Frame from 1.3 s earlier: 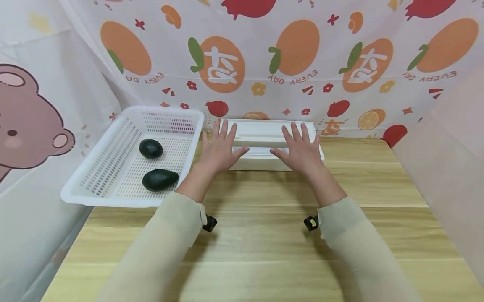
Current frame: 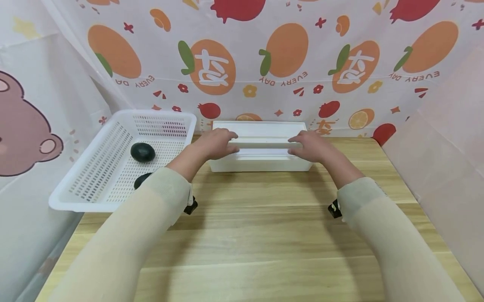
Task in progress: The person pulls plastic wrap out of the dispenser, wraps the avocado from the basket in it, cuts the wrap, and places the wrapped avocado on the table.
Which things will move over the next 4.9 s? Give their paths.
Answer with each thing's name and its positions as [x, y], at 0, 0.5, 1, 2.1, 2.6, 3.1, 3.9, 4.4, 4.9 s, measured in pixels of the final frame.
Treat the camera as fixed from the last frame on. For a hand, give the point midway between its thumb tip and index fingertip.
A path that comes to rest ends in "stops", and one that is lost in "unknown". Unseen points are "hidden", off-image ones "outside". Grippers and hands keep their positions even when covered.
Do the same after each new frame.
clear plastic wrap sheet: hidden [263, 153] [262, 152] [263, 142] [263, 140] [264, 139] [265, 133] [266, 130] [267, 128]
left hand: [225, 143] [219, 157] [216, 154] [216, 134] [214, 129] [215, 124] [214, 116] [213, 113] [212, 108]
right hand: [277, 147] [284, 155] [282, 154] [286, 137] [287, 133] [288, 135] [297, 122] [299, 115] [304, 108]

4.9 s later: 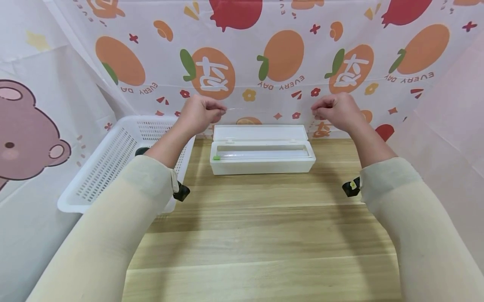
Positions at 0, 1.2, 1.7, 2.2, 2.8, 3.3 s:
clear plastic wrap sheet: [266, 130] [269, 116] [270, 109] [269, 107] [270, 100] [269, 95]
left hand: [212, 112] [209, 85] [208, 72] [205, 65] [203, 53] [199, 42]
right hand: [301, 110] [307, 87] [311, 73] [312, 65] [319, 53] [325, 40]

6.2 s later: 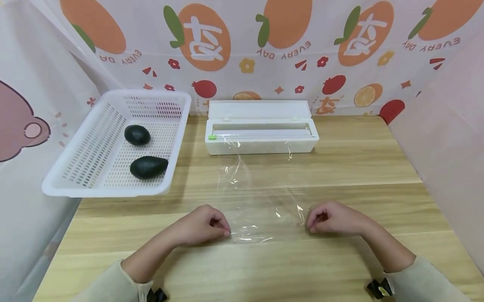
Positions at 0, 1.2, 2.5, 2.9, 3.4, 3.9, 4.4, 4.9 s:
dark green avocado: [148, 168] [148, 168] [149, 163] [145, 148] [150, 151] [215, 184] [259, 207] [262, 213]
left hand: [216, 238] [176, 194] [135, 165] [132, 153] [138, 153] [203, 187] [247, 211] [250, 215]
right hand: [298, 232] [297, 236] [298, 240] stops

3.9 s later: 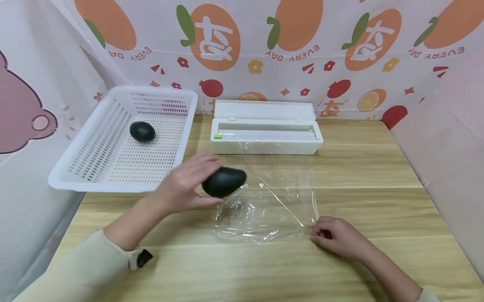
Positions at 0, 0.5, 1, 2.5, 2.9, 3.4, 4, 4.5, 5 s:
dark green avocado: [224, 182] [265, 207] [267, 213] [266, 212] [265, 213] [267, 208] stops
clear plastic wrap sheet: [267, 194] [271, 190] [270, 192] [270, 188] [269, 186] [269, 181] [269, 180] stops
left hand: [211, 185] [252, 210] [255, 215] [259, 212] [262, 214] [257, 203] [252, 207] [249, 208] [236, 213]
right hand: [301, 241] [303, 243] [302, 243] [271, 226] [270, 217] [257, 210] [257, 205] stops

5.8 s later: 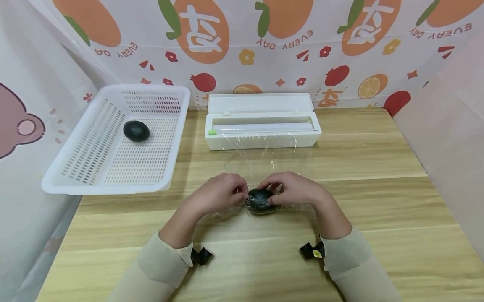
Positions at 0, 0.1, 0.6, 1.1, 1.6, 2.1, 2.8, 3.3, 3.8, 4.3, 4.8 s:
dark green avocado: [262, 200] [261, 200] [262, 199] [264, 200] [260, 197] [262, 194] [262, 190] [262, 189] [263, 187] [261, 183] [261, 181]
clear plastic wrap sheet: [265, 169] [265, 169] [265, 166] [264, 165] [263, 164] [264, 163] [264, 161] [264, 161] [264, 160] stops
left hand: [233, 199] [234, 197] [248, 193] [249, 195] [245, 182] [249, 194] [248, 188] [243, 180] [248, 189] [248, 184] [247, 181]
right hand: [250, 196] [250, 196] [253, 192] [253, 190] [249, 195] [249, 185] [254, 181] [251, 186] [251, 182] [250, 181] [252, 171]

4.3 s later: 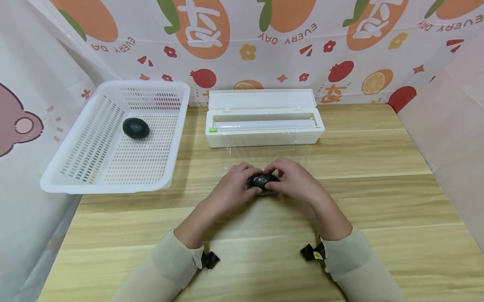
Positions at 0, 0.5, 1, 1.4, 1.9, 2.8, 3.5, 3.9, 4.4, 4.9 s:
dark green avocado: [263, 182] [263, 180] [263, 178] [263, 176] [265, 175] [263, 172] [263, 166] [265, 165] [263, 163] [262, 162]
clear plastic wrap sheet: [265, 157] [265, 155] [264, 154] [263, 153] [264, 152] [262, 151] [263, 149] [264, 148] [263, 146] [262, 145]
left hand: [249, 183] [249, 180] [249, 175] [246, 167] [252, 176] [249, 172] [248, 165] [250, 166] [250, 162] [247, 161]
right hand: [252, 180] [253, 169] [253, 171] [251, 172] [252, 169] [256, 165] [253, 166] [255, 161] [252, 151] [248, 159]

